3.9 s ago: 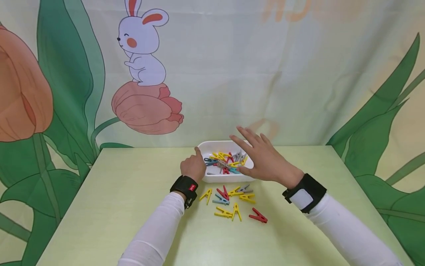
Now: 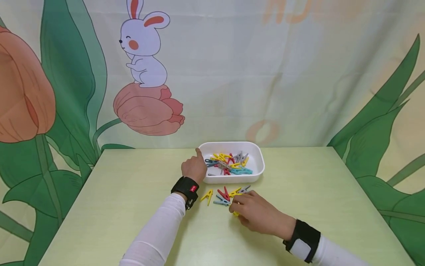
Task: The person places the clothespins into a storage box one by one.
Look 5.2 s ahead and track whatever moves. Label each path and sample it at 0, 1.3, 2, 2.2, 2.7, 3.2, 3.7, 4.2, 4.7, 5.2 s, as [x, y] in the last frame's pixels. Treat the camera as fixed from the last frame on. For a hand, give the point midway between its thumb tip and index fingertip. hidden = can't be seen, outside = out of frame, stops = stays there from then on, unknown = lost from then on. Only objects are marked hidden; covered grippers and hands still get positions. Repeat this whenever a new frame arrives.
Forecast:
yellow clothespin: [236, 213] [247, 167] [248, 139] [246, 136] [234, 138] [227, 157] stops
right hand: [228, 207] [234, 165] [235, 141] [233, 138] [222, 139] [221, 140] [223, 138] [231, 148] [243, 168] [245, 184]

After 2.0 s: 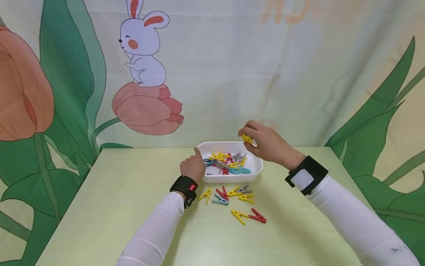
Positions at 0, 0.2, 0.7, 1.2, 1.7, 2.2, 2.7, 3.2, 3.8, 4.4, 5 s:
yellow clothespin: [246, 138] [245, 136] [232, 138] [226, 157] stops
right hand: [233, 141] [231, 138] [221, 139] [220, 140] [221, 138] [230, 148] [241, 168] [243, 183] [243, 201] [244, 210] [246, 212]

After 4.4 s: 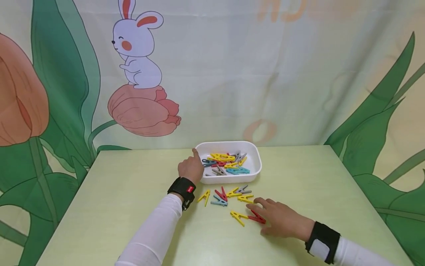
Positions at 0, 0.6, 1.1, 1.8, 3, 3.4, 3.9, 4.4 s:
red clothespin: [257, 217] [256, 220] [257, 220] [258, 201] [255, 158] [252, 146] [243, 135] [236, 139]
right hand: [243, 210] [245, 213] [247, 213] [249, 198] [246, 160] [243, 149] [233, 137] [227, 140]

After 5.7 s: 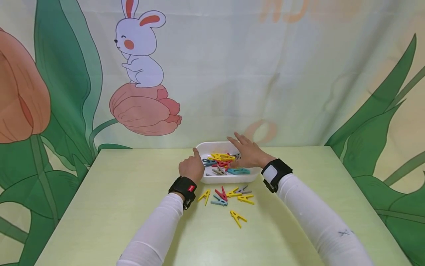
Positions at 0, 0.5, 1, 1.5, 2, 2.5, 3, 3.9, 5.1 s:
right hand: [222, 149] [225, 147] [228, 151] [232, 170] [229, 187] [227, 204] unknown

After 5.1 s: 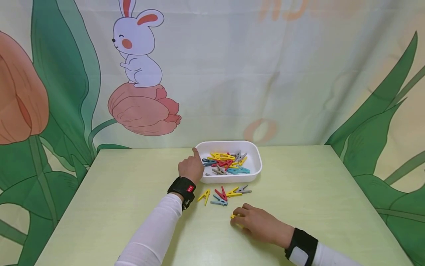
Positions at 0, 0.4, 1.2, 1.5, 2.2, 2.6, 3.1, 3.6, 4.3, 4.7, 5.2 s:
yellow clothespin: [236, 219] [237, 218] hidden hidden hidden [246, 167] [241, 148] [239, 136] [235, 136] [232, 140] [229, 143]
right hand: [230, 216] [231, 214] [234, 207] [236, 201] [237, 179] [235, 165] [230, 146] [227, 136] [224, 136] [222, 140] [220, 143]

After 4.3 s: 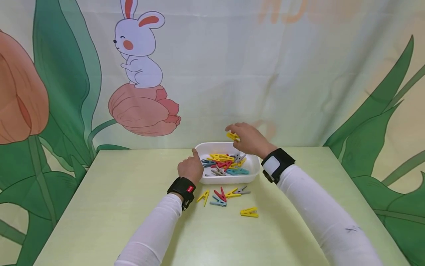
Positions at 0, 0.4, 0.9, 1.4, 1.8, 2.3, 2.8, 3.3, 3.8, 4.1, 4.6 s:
yellow clothespin: [234, 137] [231, 141] [229, 144] [220, 157] stops
right hand: [223, 137] [221, 141] [220, 144] [219, 142] [224, 142] [227, 150] [231, 164] [232, 180] [231, 196] [231, 203] [230, 206]

